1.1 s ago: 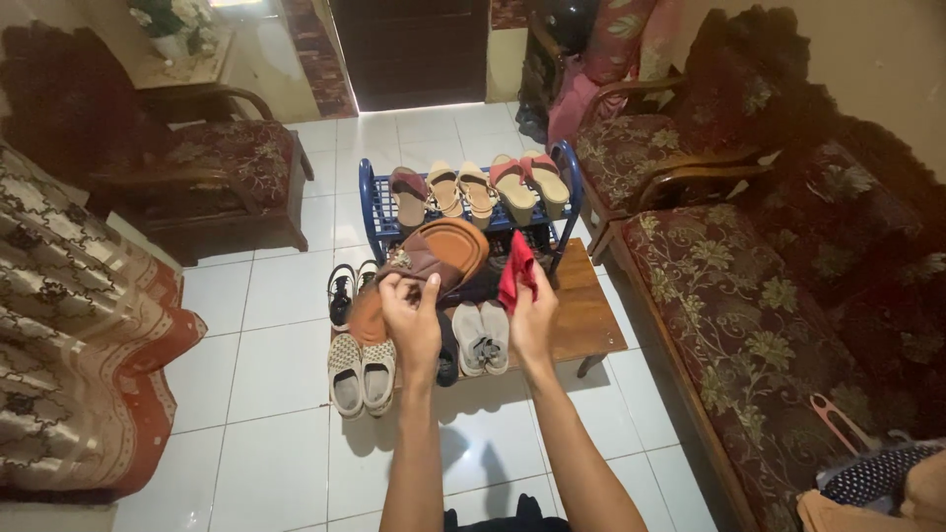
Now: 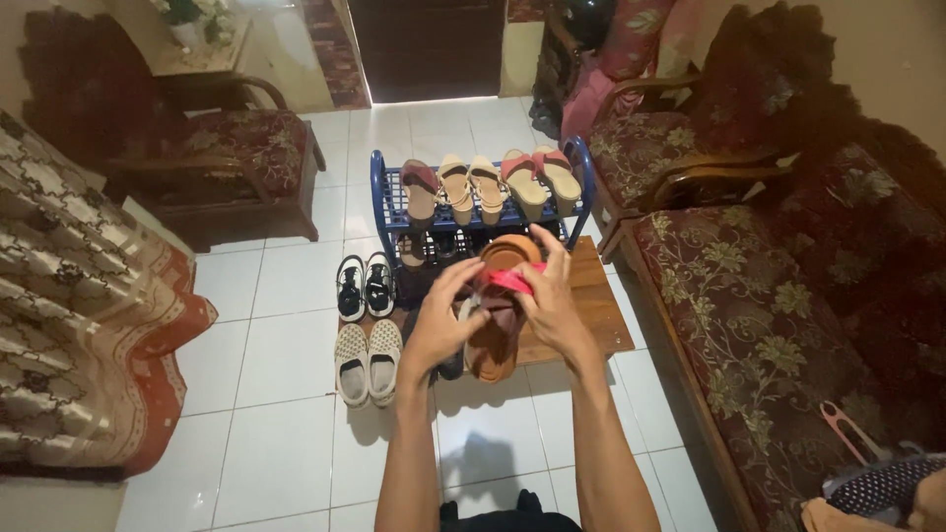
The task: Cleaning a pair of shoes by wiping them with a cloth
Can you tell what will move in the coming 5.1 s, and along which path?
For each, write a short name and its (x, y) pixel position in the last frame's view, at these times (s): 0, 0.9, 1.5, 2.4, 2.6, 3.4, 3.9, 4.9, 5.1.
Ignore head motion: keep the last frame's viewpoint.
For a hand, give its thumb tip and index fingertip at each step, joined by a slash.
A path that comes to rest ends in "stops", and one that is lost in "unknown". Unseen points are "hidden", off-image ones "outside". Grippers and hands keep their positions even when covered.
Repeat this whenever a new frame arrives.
brown sandal with dark strap: (500, 307) (452, 287) (461, 284) (439, 273) (437, 277) (442, 266) (440, 261) (449, 275) (447, 275)
red cloth: (513, 279) (526, 263) (479, 281) (475, 269) (482, 263) (472, 275) (476, 263) (496, 248) (500, 246)
left hand: (486, 317)/(482, 264) (432, 273)/(410, 279) (446, 278)/(427, 288) (419, 261)/(411, 284) (414, 265)/(409, 285) (418, 260)/(412, 283) (417, 255)/(414, 276) (434, 264)/(424, 286) (427, 263)/(421, 286)
right hand: (514, 284)/(514, 276) (533, 274)/(531, 244) (473, 304)/(464, 281) (478, 308)/(455, 276) (496, 288)/(469, 262) (469, 300)/(452, 278) (487, 291)/(461, 266) (504, 271)/(479, 248) (506, 267)/(484, 242)

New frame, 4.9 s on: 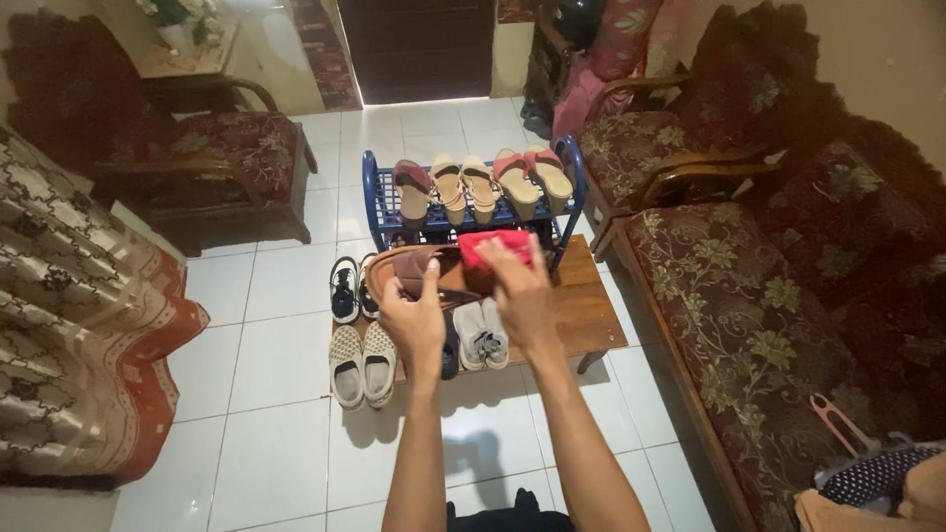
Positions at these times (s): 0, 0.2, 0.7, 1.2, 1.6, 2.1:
brown sandal with dark strap: (448, 275) (445, 275) (445, 263) (448, 254) (452, 261) (476, 248)
red cloth: (494, 248) (498, 245) (517, 250) (486, 280) (566, 239) (509, 274)
left hand: (432, 264)/(423, 286) (426, 264)/(420, 286) (408, 261)/(410, 295) (409, 260)/(418, 287) (410, 267)/(416, 298) (431, 266)/(448, 283)
right hand: (502, 271)/(477, 248) (504, 267)/(482, 242) (521, 275)/(513, 251) (486, 297)/(479, 276) (572, 258)/(577, 238) (507, 286)/(510, 275)

